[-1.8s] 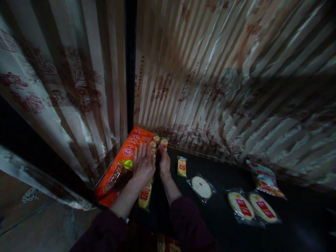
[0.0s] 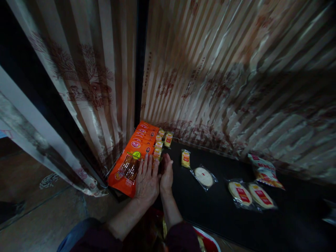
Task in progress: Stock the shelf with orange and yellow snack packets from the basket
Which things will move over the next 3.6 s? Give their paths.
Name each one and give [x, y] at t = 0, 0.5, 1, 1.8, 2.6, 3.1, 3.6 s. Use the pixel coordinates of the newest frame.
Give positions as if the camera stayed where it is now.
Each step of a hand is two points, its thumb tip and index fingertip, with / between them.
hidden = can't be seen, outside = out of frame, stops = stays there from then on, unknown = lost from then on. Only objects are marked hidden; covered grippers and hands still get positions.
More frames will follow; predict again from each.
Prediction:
left hand: [159, 174]/[157, 159] [157, 173]/[158, 158] [157, 172]/[156, 156] [168, 196]/[176, 182] outside/[164, 229] outside/[155, 249] outside
right hand: [172, 161]/[166, 154] [169, 159]/[164, 152] [169, 158]/[163, 152] [171, 182]/[168, 175] [165, 242]/[157, 225] outside outside

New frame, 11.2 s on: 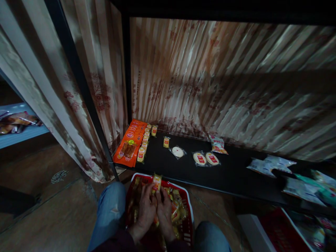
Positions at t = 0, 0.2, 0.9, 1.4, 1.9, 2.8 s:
small yellow snack packet with red label: [156, 183] [158, 177] [159, 158] [158, 150] [157, 146] [157, 139]
left hand: [152, 197]/[155, 185] [152, 190]/[156, 179] [156, 166]/[157, 159] [156, 157]/[157, 151] [157, 153]/[156, 148] [157, 146]/[157, 141]
right hand: [158, 191]/[158, 186] [158, 183]/[158, 179] [159, 163]/[159, 159] [159, 155]/[158, 153] [158, 152]/[157, 149] [158, 143]/[157, 141]

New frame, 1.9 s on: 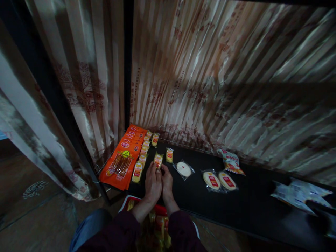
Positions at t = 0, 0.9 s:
small yellow snack packet with red label: [158, 161] [157, 151]
left hand: [157, 171]/[157, 163] [158, 160]/[157, 154]
right hand: [158, 170]/[158, 165] [158, 157]/[157, 154]

